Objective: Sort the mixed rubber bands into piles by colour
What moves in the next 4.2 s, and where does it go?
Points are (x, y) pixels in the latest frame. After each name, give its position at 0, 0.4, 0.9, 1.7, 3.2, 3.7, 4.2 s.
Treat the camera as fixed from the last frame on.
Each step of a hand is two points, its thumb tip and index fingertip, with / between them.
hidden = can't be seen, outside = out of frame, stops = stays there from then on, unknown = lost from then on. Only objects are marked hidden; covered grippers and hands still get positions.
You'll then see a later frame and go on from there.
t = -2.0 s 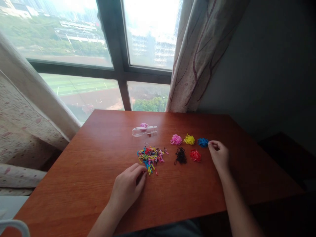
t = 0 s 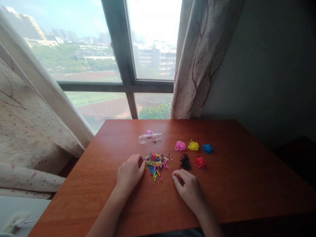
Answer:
blue rubber band: (145, 160) (144, 159) (145, 160) (167, 179) (169, 180) (167, 180) (175, 176)
left hand: (144, 161)/(142, 164) (142, 162)/(141, 164) (143, 163)/(142, 165) (162, 182)/(164, 185) (163, 183)/(165, 185) (162, 181)/(163, 183) (161, 180)/(163, 180)
right hand: (175, 176)/(172, 178) (175, 176)/(172, 178) (175, 176)/(172, 178) (171, 181)/(169, 182) (172, 181)/(169, 180) (172, 182)/(169, 184) (177, 177)/(174, 179)

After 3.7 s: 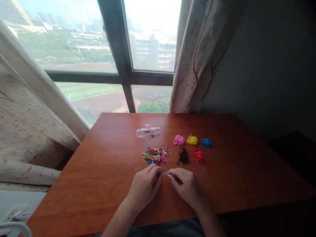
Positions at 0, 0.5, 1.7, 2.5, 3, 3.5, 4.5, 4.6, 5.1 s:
blue rubber band: (165, 174) (173, 170) (210, 140) hidden hidden hidden hidden hidden hidden
left hand: (160, 174)/(161, 176) (159, 174)/(161, 174) (155, 174)/(159, 173) (146, 166)/(149, 166) (151, 167)/(154, 166) (151, 167)/(153, 166) (154, 164)/(155, 165) (155, 164)/(155, 164) (156, 159)/(156, 160)
right hand: (170, 175)/(167, 177) (175, 171)/(172, 172) (213, 139)/(211, 138) (179, 173)/(174, 172) stops

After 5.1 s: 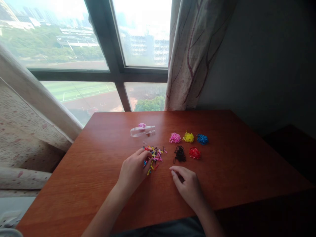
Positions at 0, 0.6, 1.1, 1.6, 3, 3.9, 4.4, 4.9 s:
red rubber band: (156, 168) (156, 168) (156, 168) (156, 168) (176, 161) (194, 153) stops
pink rubber band: (151, 155) (175, 134) hidden hidden hidden hidden hidden hidden
left hand: (151, 159)/(151, 160) (174, 134)/(173, 135) (156, 146)/(156, 147) (143, 170)/(146, 169) stops
right hand: (174, 172)/(169, 171) (174, 172)/(169, 171) (174, 172)/(169, 171) (171, 171)/(166, 171) (183, 162)/(181, 162) (199, 154)/(198, 155) (198, 153)/(198, 153) (199, 156)/(197, 155)

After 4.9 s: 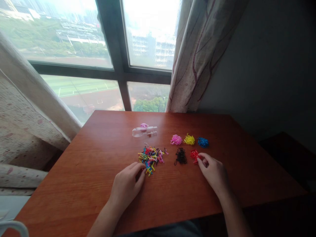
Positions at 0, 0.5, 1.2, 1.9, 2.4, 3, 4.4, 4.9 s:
blue rubber band: hidden hidden hidden (145, 163) (149, 163) (206, 139) hidden hidden
left hand: (144, 171)/(146, 170) (144, 171)/(146, 171) (145, 170)/(146, 170) (144, 167)/(145, 169) (148, 165)/(148, 168) (206, 142)/(204, 137) (138, 160)/(139, 152) (138, 163)/(141, 163)
right hand: (200, 159)/(198, 157) (198, 162)/(194, 162) (170, 173)/(166, 174) (170, 173)/(165, 174) (170, 173)/(165, 174) (173, 179)/(169, 179) (170, 174)/(165, 175) (170, 173)/(165, 175)

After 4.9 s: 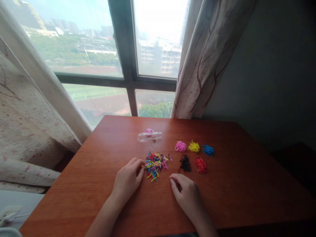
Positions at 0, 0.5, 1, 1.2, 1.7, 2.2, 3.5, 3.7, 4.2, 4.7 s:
pink rubber band: (145, 164) (144, 164) (144, 164) (144, 165) (143, 165) (143, 165) (170, 153) (182, 143) hidden hidden
left hand: (143, 167)/(146, 168) (141, 166)/(143, 166) (141, 166)/(143, 166) (141, 167)/(143, 166) (140, 168)/(141, 169) (141, 169)/(141, 170) (168, 151)/(167, 153) (179, 143)/(180, 144) (160, 146)/(161, 146) (149, 168)/(151, 169)

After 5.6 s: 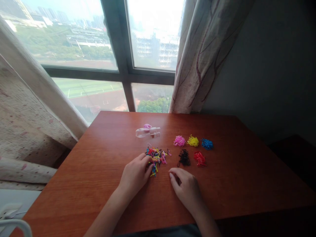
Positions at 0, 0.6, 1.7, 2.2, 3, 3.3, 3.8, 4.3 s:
red rubber band: hidden hidden (180, 164) (203, 160) hidden hidden hidden hidden
black rubber band: hidden hidden hidden hidden hidden (152, 162) (159, 161) (186, 153)
left hand: (151, 165)/(152, 165) (151, 165)/(153, 166) (149, 168)/(151, 167) (146, 166)/(148, 165) (151, 166)/(152, 167) (150, 166)/(152, 167) (157, 163)/(158, 164) (183, 152)/(183, 154)
right hand: (173, 174)/(168, 175) (173, 175)/(168, 175) (186, 168)/(183, 166) (205, 161)/(205, 158) (183, 174)/(178, 173) stops

